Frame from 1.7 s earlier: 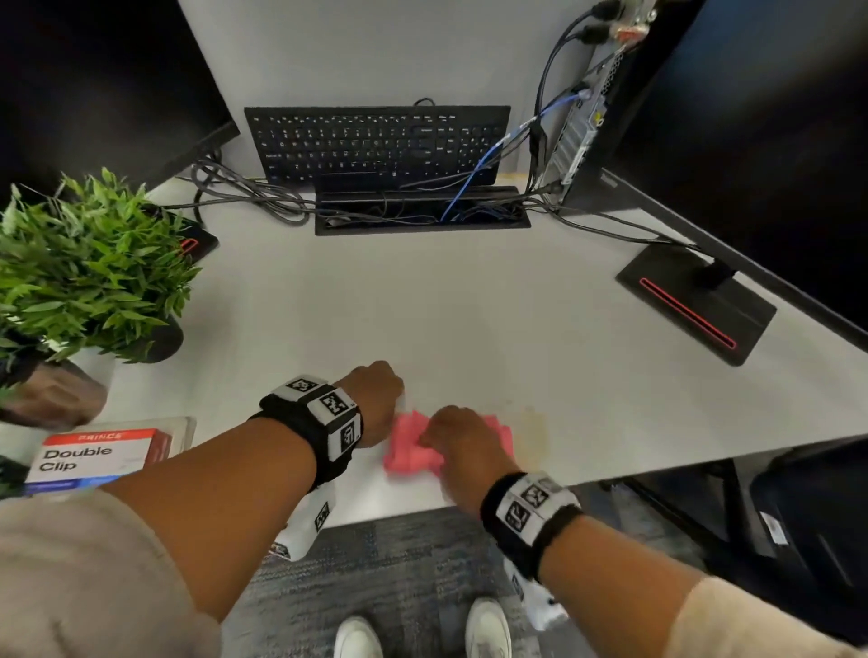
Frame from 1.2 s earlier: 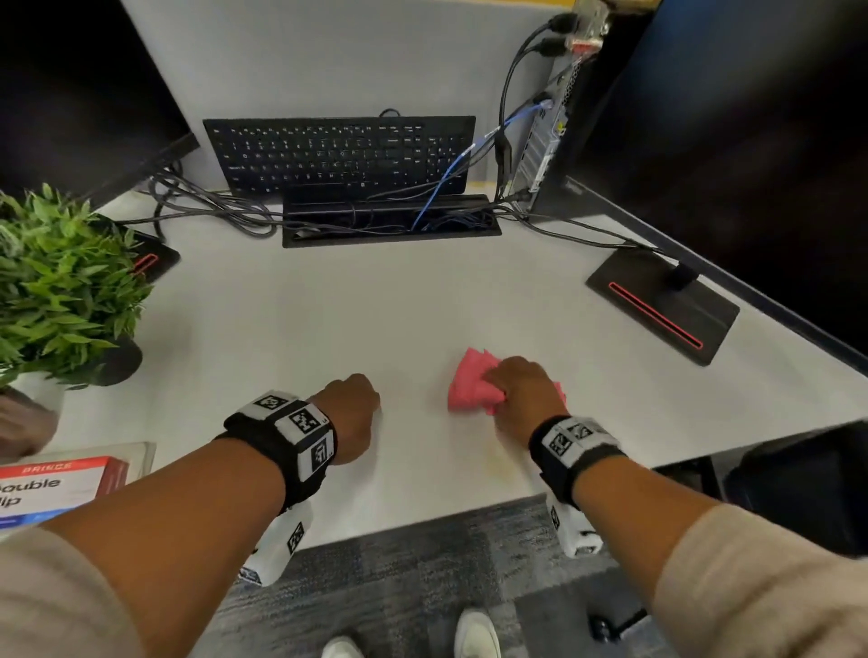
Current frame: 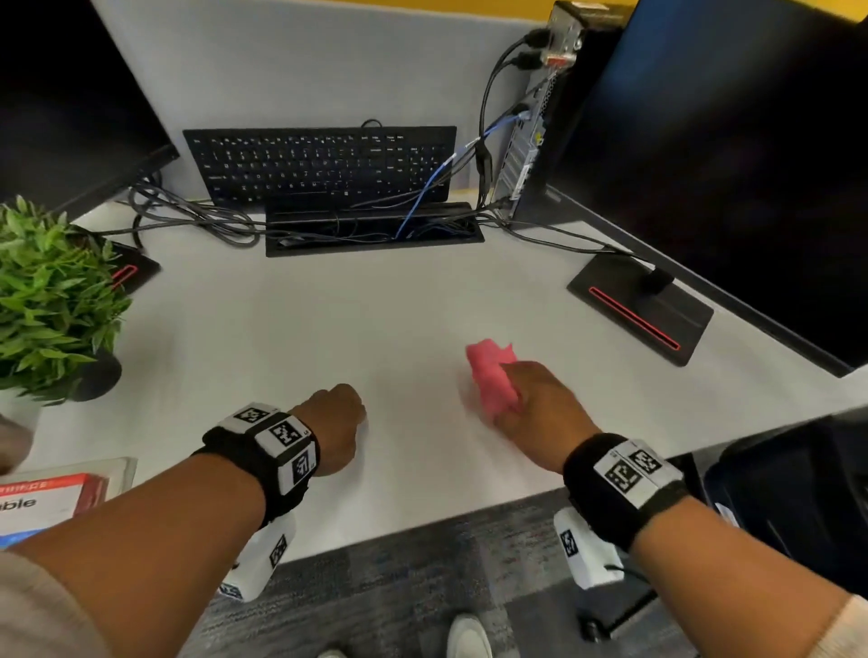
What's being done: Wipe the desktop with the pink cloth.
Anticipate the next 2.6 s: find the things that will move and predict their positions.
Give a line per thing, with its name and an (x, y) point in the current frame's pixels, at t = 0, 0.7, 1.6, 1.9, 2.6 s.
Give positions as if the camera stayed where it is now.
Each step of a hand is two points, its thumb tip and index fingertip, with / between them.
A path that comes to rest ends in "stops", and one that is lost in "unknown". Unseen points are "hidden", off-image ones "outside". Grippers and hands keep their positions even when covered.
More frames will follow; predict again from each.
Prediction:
pink cloth: (494, 377) (440, 506) (434, 539) (481, 408) (444, 510)
left hand: (347, 431)/(361, 405) (342, 431)/(359, 416) (345, 436)/(360, 414) (345, 441)/(357, 425) (369, 486)/(378, 462)
right hand: (484, 412)/(494, 409) (425, 563)/(418, 499) (445, 542)/(445, 547) (449, 417)/(441, 424) (468, 519)/(442, 538)

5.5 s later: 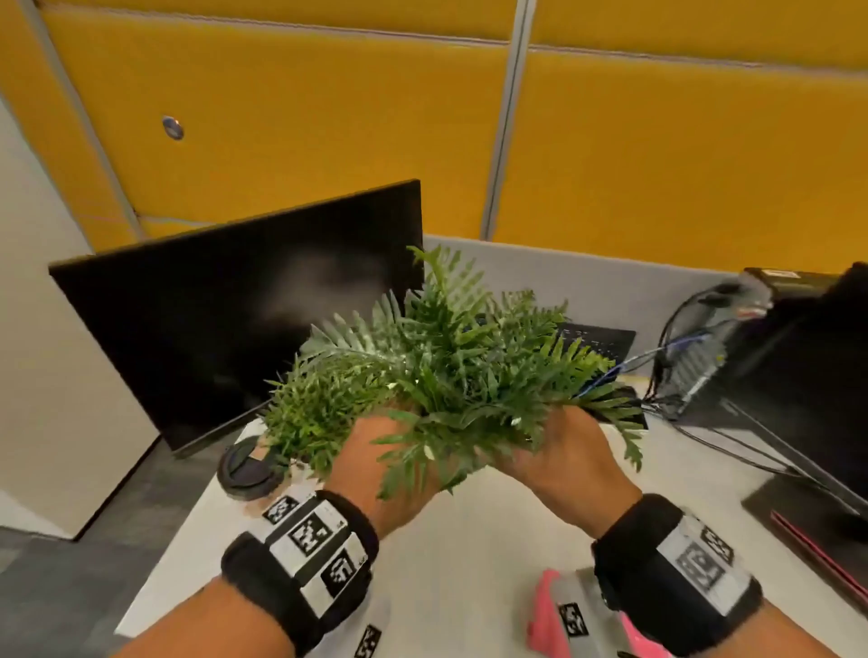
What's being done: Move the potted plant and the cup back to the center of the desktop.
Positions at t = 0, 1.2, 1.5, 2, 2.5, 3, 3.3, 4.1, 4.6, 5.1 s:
potted fern: (461, 373) (478, 378) (480, 379) (480, 381) (480, 381) (480, 381) (480, 381) (480, 381) (480, 381) (474, 371)
coffee cup with black lid: (255, 475) (255, 475) (255, 475) (255, 475) (261, 474) (244, 469) (247, 491) (571, 453) (557, 417) (532, 401)

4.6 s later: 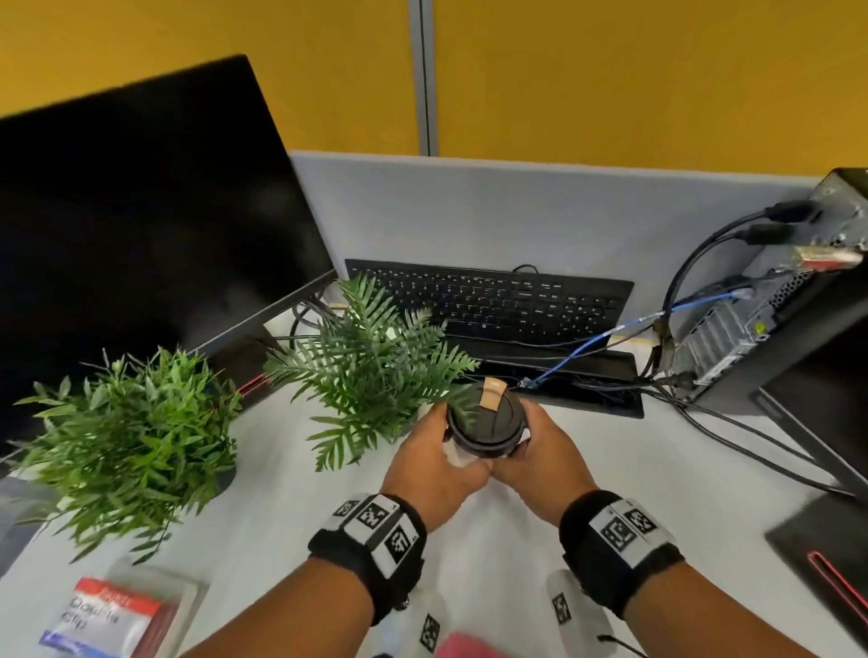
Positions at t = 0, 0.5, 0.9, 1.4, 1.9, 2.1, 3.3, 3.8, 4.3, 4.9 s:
potted fern: (373, 369) (371, 358) (361, 355) stops
coffee cup with black lid: (487, 422) (459, 395) (453, 384) (451, 394) (451, 394) (451, 394) (451, 394) (451, 394) (451, 394) (454, 380)
bushy potted plant: (136, 445) (136, 445) (136, 445) (136, 445) (136, 445) (140, 448) hidden hidden (605, 394) (610, 390)
left hand: (493, 461)/(475, 410) (396, 432)/(388, 420) (379, 436)/(390, 416) (376, 476)/(372, 472) (160, 554)/(148, 530) (144, 521)/(122, 496) unknown
right hand: (475, 464)/(493, 408) (437, 431)/(468, 378) (429, 417)/(461, 368) (442, 467)/(446, 462) (222, 525)/(238, 484) (206, 503)/(234, 456) unknown

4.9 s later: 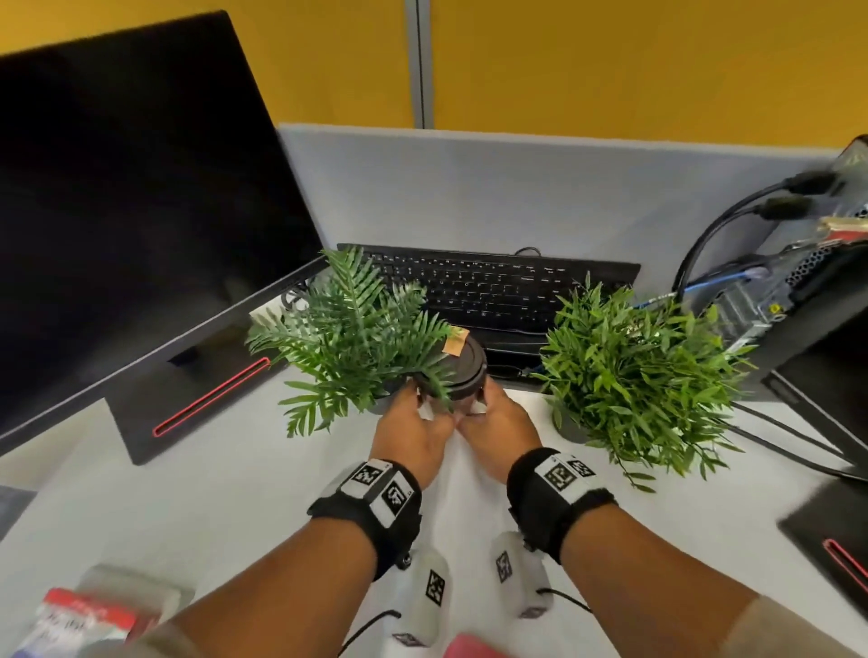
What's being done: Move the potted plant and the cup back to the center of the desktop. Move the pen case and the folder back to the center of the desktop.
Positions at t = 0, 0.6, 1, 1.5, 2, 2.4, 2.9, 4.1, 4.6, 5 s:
Double Clip box: (79, 624) (79, 624) (79, 624) (75, 630) (148, 521) (178, 518) stops
small blue staples box: outside outside outside outside (85, 556) (114, 525) (95, 526) stops
flat pen case with pen print: (133, 597) (133, 597) (133, 597) (133, 597) (133, 597) (133, 597) outside (504, 495) (507, 465) (511, 452)
left hand: (450, 412)/(431, 383) (362, 508)/(363, 492) outside/(92, 636) outside (4, 592)/(49, 550) (40, 560)/(72, 518) outside (465, 537)/(455, 505) (478, 542)/(481, 457) (481, 515)/(484, 438)
right hand: (453, 414)/(455, 377) (380, 503)/(367, 497) (122, 649)/(126, 619) outside/(85, 628) (144, 564)/(150, 517) (181, 560)/(180, 517) outside (529, 509)/(562, 489) (514, 521)/(548, 449) (515, 500)/(547, 433)

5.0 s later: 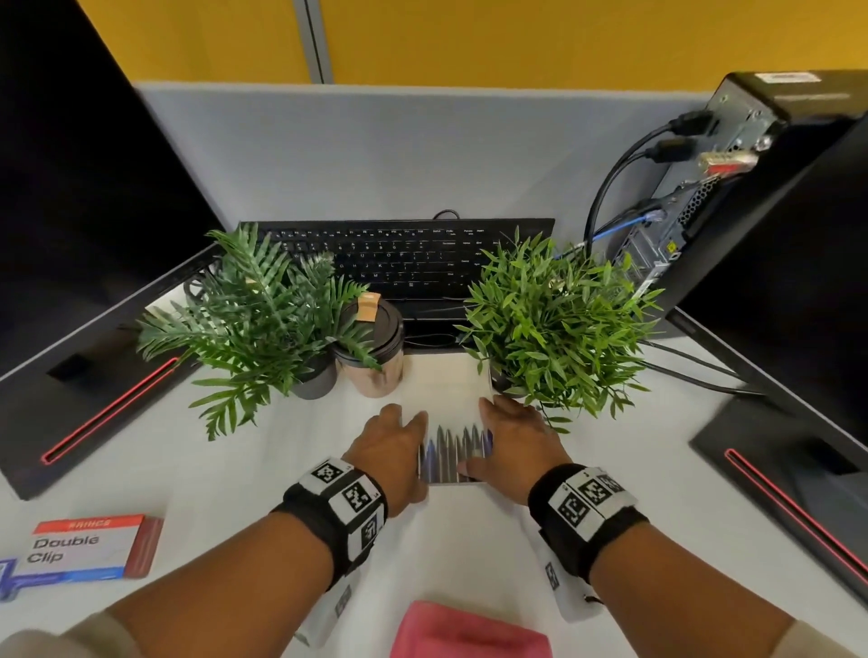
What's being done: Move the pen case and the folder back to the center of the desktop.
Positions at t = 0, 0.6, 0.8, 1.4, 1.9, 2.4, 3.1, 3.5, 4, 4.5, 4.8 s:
Double Clip box: (89, 549) (89, 549) (89, 549) (107, 544) (259, 499) (354, 433) (361, 422) stops
small blue staples box: (7, 579) (7, 579) (7, 579) (7, 579) (7, 579) (7, 579) (7, 579) (7, 579) (18, 565) (15, 572) (106, 556)
left hand: (425, 483)/(422, 407) (362, 507)/(364, 473) (221, 551)/(233, 522) (49, 589)/(75, 527) (211, 535)/(229, 473) (321, 456)/(326, 406) (327, 447)/(328, 398) (257, 497)/(262, 448) outside outside (16, 609)/(34, 563)
right hand: (457, 463)/(483, 393) (433, 478)/(441, 479) (278, 546)/(276, 527) (124, 577)/(138, 506) (267, 534)/(275, 469) (380, 450)/(373, 415) (387, 445)/(379, 407) (308, 486)/(308, 476) (4, 635)/(14, 569) outside (95, 590)/(106, 562)

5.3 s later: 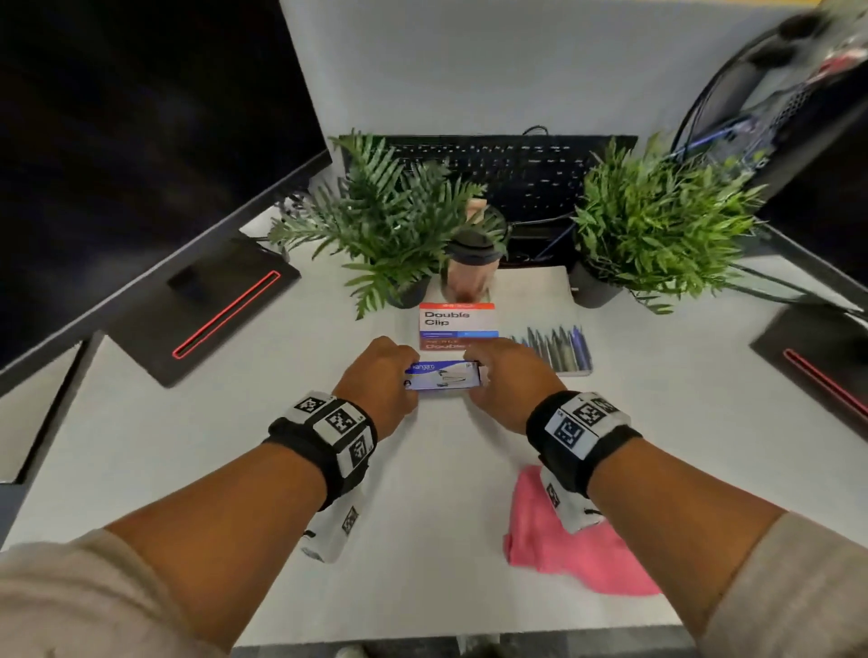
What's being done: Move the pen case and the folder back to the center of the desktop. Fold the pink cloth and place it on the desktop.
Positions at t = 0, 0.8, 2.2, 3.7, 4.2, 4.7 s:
pink cloth: (576, 543) (576, 543) (495, 531) (502, 545) (640, 539) outside
left hand: (415, 388)/(416, 363) (459, 406)/(457, 394) (476, 518)/(477, 538) (484, 521)/(478, 487) (633, 497)/(623, 502) outside
right hand: (474, 384)/(463, 373) (534, 395)/(528, 400) (494, 565)/(499, 513) (528, 575)/(573, 538) (708, 551)/(721, 571) outside

